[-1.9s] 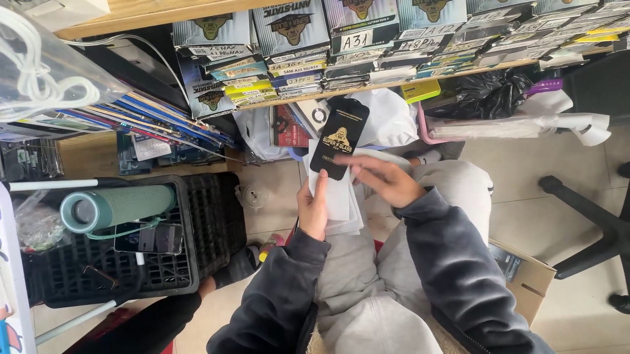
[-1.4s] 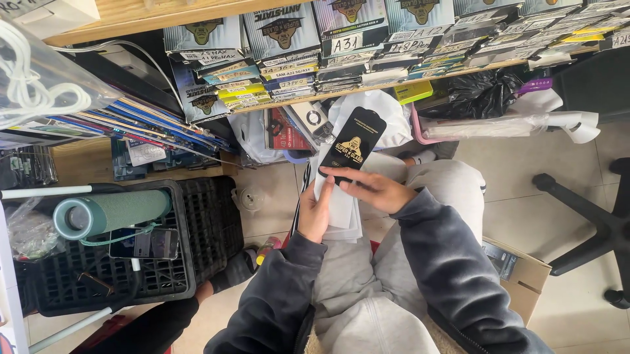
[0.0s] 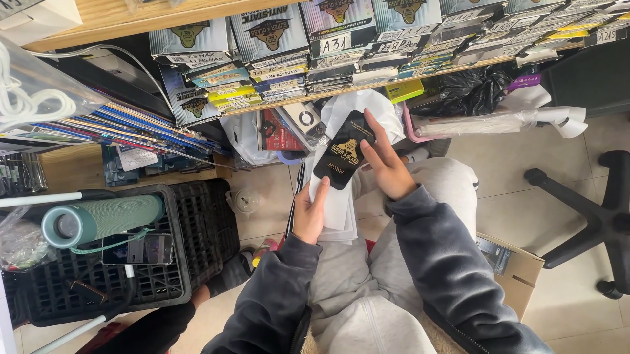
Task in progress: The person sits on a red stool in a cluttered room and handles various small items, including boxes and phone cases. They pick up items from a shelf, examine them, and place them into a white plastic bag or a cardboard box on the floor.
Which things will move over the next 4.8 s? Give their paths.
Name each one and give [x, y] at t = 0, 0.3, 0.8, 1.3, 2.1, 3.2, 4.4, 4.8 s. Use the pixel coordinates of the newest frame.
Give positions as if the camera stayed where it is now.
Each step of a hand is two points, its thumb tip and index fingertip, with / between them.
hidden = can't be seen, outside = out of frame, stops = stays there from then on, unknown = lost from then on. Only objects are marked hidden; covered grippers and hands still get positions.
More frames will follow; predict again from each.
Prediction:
black screen protector with gold logo: [345, 150] [343, 147] [342, 146] [333, 144] [342, 148] [349, 154] [339, 147] [338, 149]
left hand: [327, 174]/[335, 188] [324, 172]/[332, 187] [323, 174]/[331, 185] [317, 169]/[327, 175] [324, 172]/[333, 180] [331, 173]/[337, 190] [321, 170]/[331, 178] [321, 172]/[331, 176]
right hand: [359, 143]/[361, 112] [336, 170]/[318, 158] [336, 171]/[318, 155] [336, 168]/[320, 151] [358, 147]/[362, 115] [359, 144]/[360, 114] [345, 161]/[337, 138] [358, 150]/[360, 120]

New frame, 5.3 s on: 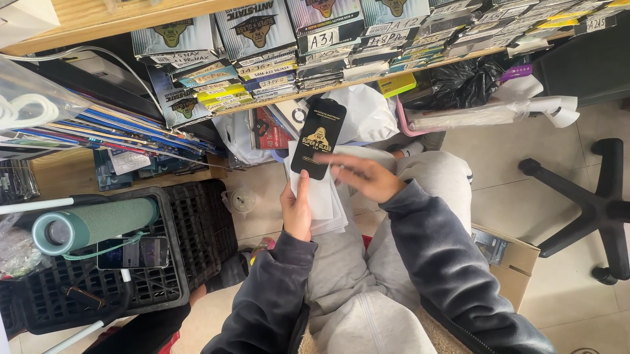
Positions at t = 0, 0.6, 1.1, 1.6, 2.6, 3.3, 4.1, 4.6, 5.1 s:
black screen protector with gold logo: [319, 139] [334, 144] [339, 143] [344, 149] [357, 125] [351, 133] [338, 192] hidden hidden
single translucent white sleeve: [314, 187] [323, 191] [328, 193] [329, 195] [333, 195] [334, 197] [340, 196] [339, 201] [533, 174]
stack of translucent white sleeves: [323, 197] [326, 201] [327, 202] [322, 197] [311, 191] [311, 191] [316, 187] [324, 188] [333, 196]
left hand: [305, 168]/[313, 164] [318, 170]/[327, 179] [327, 171]/[332, 184] [319, 173]/[329, 170] [329, 173]/[336, 183] [332, 176]/[339, 182] [333, 176]/[339, 178] [333, 170]/[330, 169] [325, 172]/[338, 176]
right hand: [330, 167]/[315, 154] [328, 174]/[310, 159] [344, 143]/[343, 141] [352, 137]/[346, 139] [371, 124]/[370, 113] [363, 129]/[358, 120] [340, 156]/[333, 148] [348, 171]/[343, 158] [568, 187]/[571, 184]

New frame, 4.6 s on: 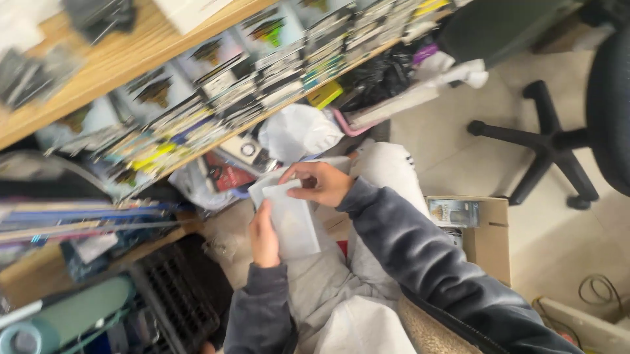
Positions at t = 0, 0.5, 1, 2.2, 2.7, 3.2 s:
single translucent white sleeve: [292, 219] [464, 138] [468, 269] hidden hidden hidden
stack of translucent white sleeves: [276, 211] [289, 216] [291, 217] [283, 218] [283, 211] [286, 213]
left hand: [275, 193]/[278, 192] [274, 197]/[289, 195] [274, 198]/[289, 201] [266, 204]/[284, 203] [270, 203]/[287, 204] [267, 199]/[290, 201]
right hand: [291, 190]/[284, 179] [496, 140]/[498, 136] [482, 257]/[484, 252] [595, 179]/[538, 181] unknown

